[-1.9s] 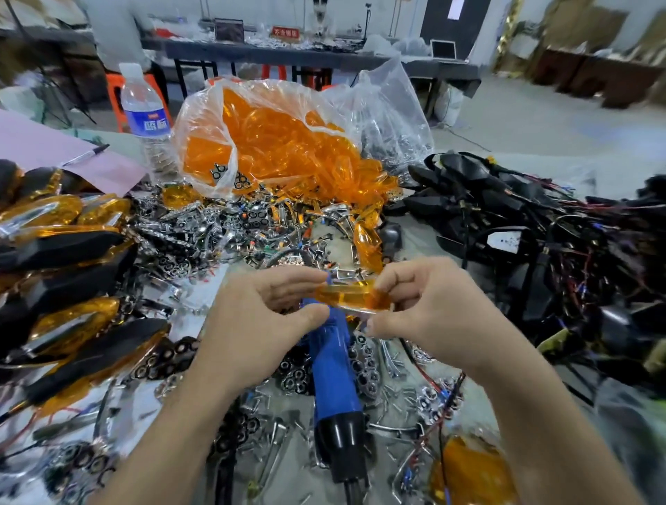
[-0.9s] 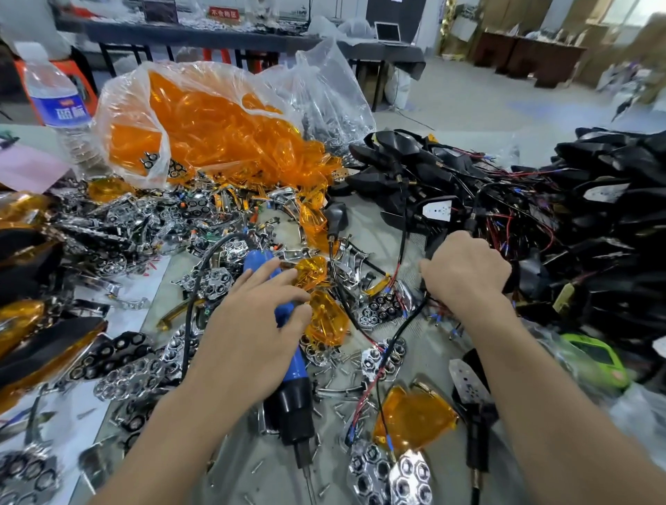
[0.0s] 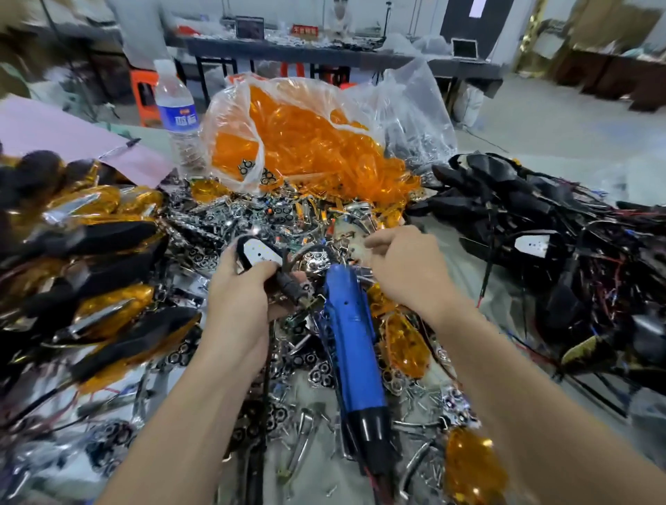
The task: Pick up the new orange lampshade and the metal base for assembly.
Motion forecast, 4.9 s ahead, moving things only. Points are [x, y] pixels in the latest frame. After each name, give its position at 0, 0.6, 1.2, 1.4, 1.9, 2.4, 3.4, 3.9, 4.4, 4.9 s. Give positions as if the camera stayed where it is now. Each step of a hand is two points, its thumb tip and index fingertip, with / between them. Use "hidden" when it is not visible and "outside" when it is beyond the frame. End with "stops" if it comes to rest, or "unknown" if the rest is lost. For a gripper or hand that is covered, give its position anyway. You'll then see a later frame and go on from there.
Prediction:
black lamp housing with cable: [260, 257] [285, 271] [290, 274] [288, 273] [288, 276] [292, 279] [292, 277] [294, 282] [292, 293] [294, 285]
chrome multi-hole reflector: [314, 261] [314, 261] [314, 261] [312, 258] [315, 224] [304, 254] [329, 253] [306, 278] [293, 285] [294, 276]
left hand: [265, 263]/[262, 238] [283, 263]/[295, 257] [293, 266]/[308, 262] [292, 265]/[306, 260] [294, 267]/[307, 262] [299, 264]/[300, 243] [294, 264]/[306, 256] [299, 262]/[305, 248] [287, 252]/[312, 266] [294, 269]/[306, 249]
right hand: [377, 253]/[361, 241] [362, 266]/[343, 247] [342, 241]/[326, 236] [316, 239]/[322, 256] [348, 218]/[341, 225] [319, 263]/[308, 240] [327, 271]/[336, 278] [309, 286]/[309, 274] [293, 299]/[306, 285] [296, 284]/[314, 284]

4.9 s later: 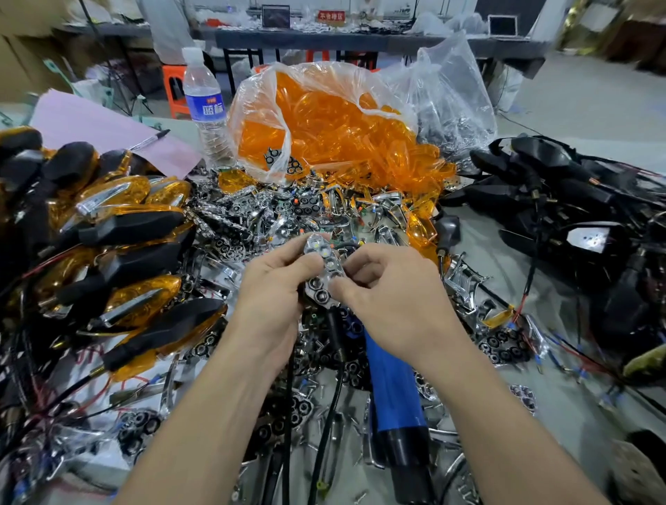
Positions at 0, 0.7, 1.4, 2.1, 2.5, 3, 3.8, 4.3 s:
black lamp housing with cable: [323, 279] [309, 262] [297, 248] [313, 256] [329, 272] [316, 284] [323, 280] [325, 273]
chrome multi-hole reflector: [323, 270] [305, 251] [291, 239] [312, 251] [325, 266] [313, 282] [318, 278] [323, 268]
left hand: [322, 262]/[335, 241] [307, 251]/[309, 193] [318, 256]/[291, 199] [327, 273]/[317, 207] [326, 239]/[333, 223] [306, 251]/[321, 253] [321, 237]/[334, 244] [330, 260]/[338, 254]
right hand: [325, 278]/[343, 279] [320, 315]/[321, 280] [338, 308]/[331, 281] [328, 277]/[342, 292] [330, 261]/[320, 266] [318, 277]/[310, 273] [327, 277]/[321, 257] [427, 236]/[423, 242]

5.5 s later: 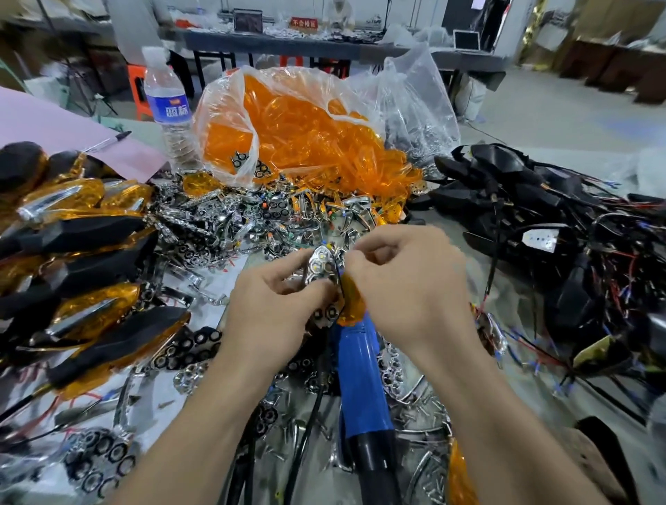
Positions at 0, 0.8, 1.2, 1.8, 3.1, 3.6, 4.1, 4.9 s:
orange lampshade with chrome strip: [351, 300] [328, 265] [324, 268] [331, 270] [300, 265] [302, 273] [299, 275] [345, 243]
black lamp housing with cable: [324, 292] [312, 280] [310, 280] [319, 277] [307, 276] [311, 283] [321, 266] [348, 266]
left hand: [338, 282]/[334, 245] [345, 283]/[341, 248] [335, 287]/[333, 243] [311, 283]/[334, 247] [278, 247]/[299, 231] [283, 250]/[305, 237] [296, 266]/[302, 238] [333, 267]/[325, 229]
right hand: [350, 252]/[348, 269] [327, 283]/[340, 277] [328, 284]/[343, 244] [324, 280]/[344, 243] [298, 285]/[301, 257] [307, 308]/[299, 282] [304, 302]/[308, 241] [329, 284]/[324, 261]

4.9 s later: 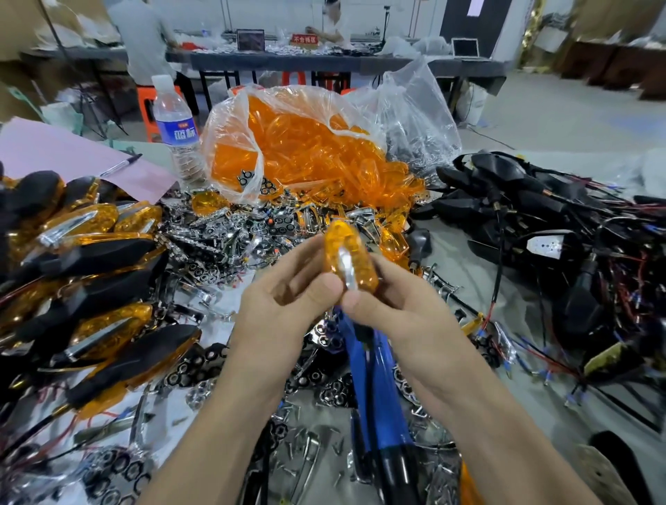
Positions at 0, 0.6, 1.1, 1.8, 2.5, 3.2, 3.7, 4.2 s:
orange lampshade with chrome strip: [350, 260] [378, 293] [378, 311] [379, 303] [373, 299] [344, 300] [346, 287] hidden
black lamp housing with cable: [354, 281] [359, 279] [362, 296] [362, 288] [378, 313] [360, 304] [346, 318] [294, 276]
left hand: [339, 283]/[330, 245] [374, 339]/[368, 255] [377, 355]/[382, 282] [370, 329]/[376, 282] [382, 343]/[372, 257] [371, 327]/[374, 291] [355, 296]/[370, 326] [324, 289]/[314, 280]
right hand: [337, 300]/[331, 276] [364, 330]/[357, 270] [360, 344]/[352, 278] [372, 305]/[356, 273] [375, 264]/[362, 300] [364, 307]/[356, 279] [355, 313]/[349, 273] [337, 312]/[333, 317]

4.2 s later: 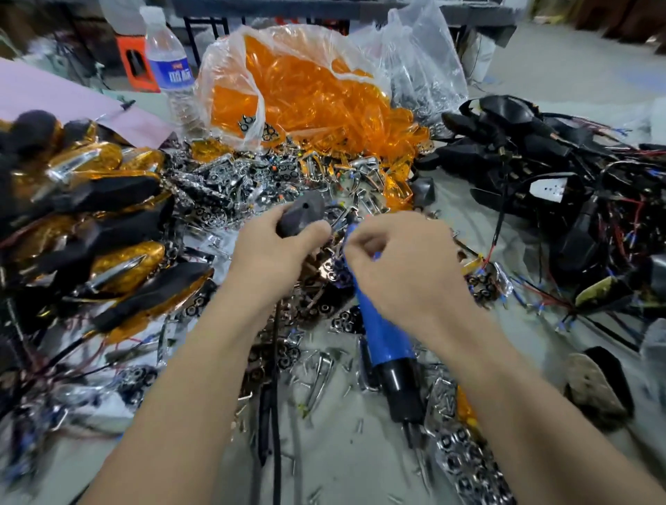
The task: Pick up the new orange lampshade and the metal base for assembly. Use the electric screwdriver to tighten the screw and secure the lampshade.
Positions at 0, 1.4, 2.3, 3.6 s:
black lamp housing with cable: [302, 213] [326, 239] [337, 247] [250, 213]
blue electric screwdriver: [385, 328] [385, 328] [385, 328] [419, 243]
left hand: [331, 225]/[321, 218] [357, 270]/[345, 257] [365, 278]/[342, 262] [285, 239]/[271, 241]
right hand: [345, 245]/[341, 250] [344, 250]/[341, 237] [347, 257]/[356, 249] [396, 220]/[414, 217]

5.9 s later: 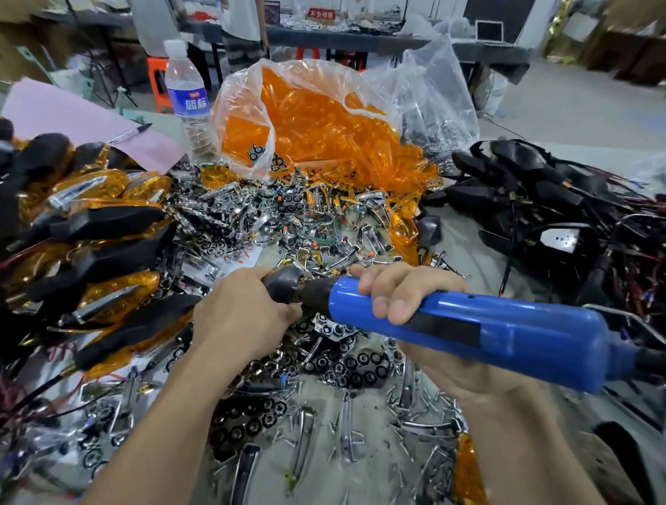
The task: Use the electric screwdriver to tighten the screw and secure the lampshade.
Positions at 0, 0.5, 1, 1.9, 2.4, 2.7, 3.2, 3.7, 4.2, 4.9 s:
black lamp housing with cable: [281, 284] [285, 285] [251, 251] [165, 272] [178, 280] [185, 284] stops
blue electric screwdriver: hidden hidden [442, 258] [392, 315] [389, 327] stops
orange translucent lampshade: hidden hidden hidden hidden hidden [397, 231] [367, 221] [323, 216] [308, 261] [317, 271]
orange translucent lampshade: hidden hidden hidden hidden hidden hidden [377, 251] [348, 283] [355, 346] [355, 346]
chrome trim strip: hidden hidden hidden hidden hidden hidden hidden hidden [390, 272] [339, 284]
left hand: [294, 303]/[280, 297] [297, 302]/[277, 296] [242, 225]/[274, 249] [185, 269]/[181, 241] [253, 242]/[245, 223] [318, 252]/[305, 231] [316, 256]/[308, 237] [313, 229]/[323, 223] [298, 234]/[307, 242] [312, 262]/[322, 253]

